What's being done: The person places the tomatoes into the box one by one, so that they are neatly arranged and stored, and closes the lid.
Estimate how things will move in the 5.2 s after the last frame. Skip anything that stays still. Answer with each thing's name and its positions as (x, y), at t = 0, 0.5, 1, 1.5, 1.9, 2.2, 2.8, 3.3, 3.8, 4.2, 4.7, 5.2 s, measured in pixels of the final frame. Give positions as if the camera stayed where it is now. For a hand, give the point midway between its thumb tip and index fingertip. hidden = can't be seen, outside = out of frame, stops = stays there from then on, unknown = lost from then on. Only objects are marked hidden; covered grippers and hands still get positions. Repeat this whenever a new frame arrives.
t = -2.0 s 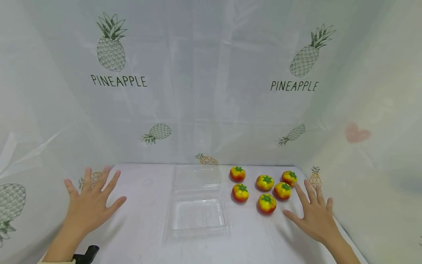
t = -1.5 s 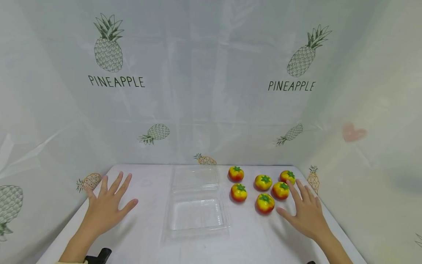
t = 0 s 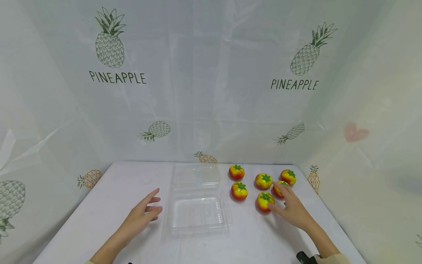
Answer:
red and yellow tomato: (265, 202) (265, 202) (265, 202) (265, 202) (264, 202) (264, 201) (263, 198) (264, 199) (263, 202) (261, 202) (259, 195) (247, 187)
left hand: (160, 202) (164, 207) (165, 209) (166, 207) (166, 206) (167, 205) (170, 203) (170, 208) stops
right hand: (273, 197) (271, 199) (271, 202) (270, 203) (268, 204) (266, 203) (265, 201) (265, 202) (263, 205) (261, 205) (259, 198) (245, 190)

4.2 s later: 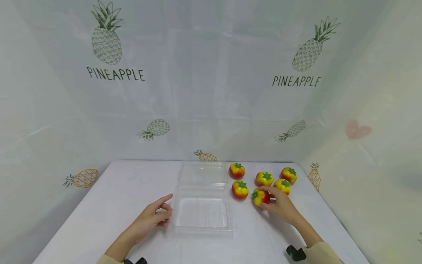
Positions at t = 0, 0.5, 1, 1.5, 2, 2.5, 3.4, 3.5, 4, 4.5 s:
red and yellow tomato: (261, 197) (260, 191) (247, 184) (228, 184) (218, 187) (209, 189) (200, 192) (200, 192) (196, 195) (194, 198)
right hand: (261, 200) (259, 194) (246, 187) (226, 187) (215, 189) (206, 191) (197, 195) (196, 195) (192, 197) (189, 200)

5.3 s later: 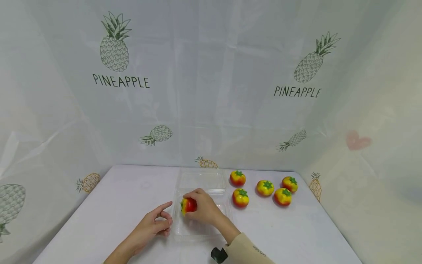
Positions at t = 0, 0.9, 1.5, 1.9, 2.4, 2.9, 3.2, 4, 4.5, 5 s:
right hand: (184, 209) (181, 210) (178, 209) (179, 210) (181, 209) (193, 204) (203, 201) (233, 197) (247, 196) (248, 197)

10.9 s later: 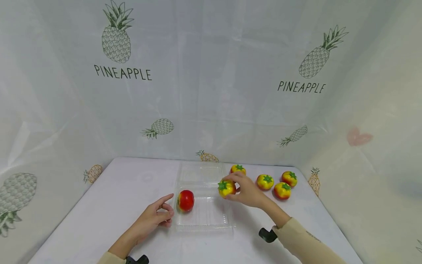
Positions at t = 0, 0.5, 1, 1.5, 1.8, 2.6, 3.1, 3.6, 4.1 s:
red and yellow tomato: (227, 188) (222, 192) (216, 195) (210, 197) (207, 198) (203, 199) stops
right hand: (225, 192) (220, 196) (213, 199) (207, 202) (203, 202) (199, 201) (198, 202) stops

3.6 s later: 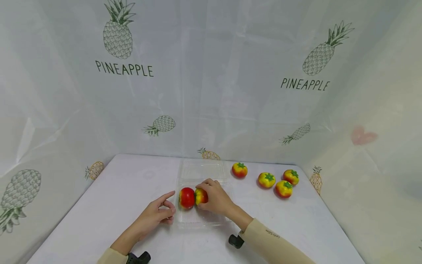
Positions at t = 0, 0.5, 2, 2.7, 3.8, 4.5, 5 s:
right hand: (197, 199) (196, 199) (199, 198) (218, 185) (237, 166) (237, 169) (240, 171)

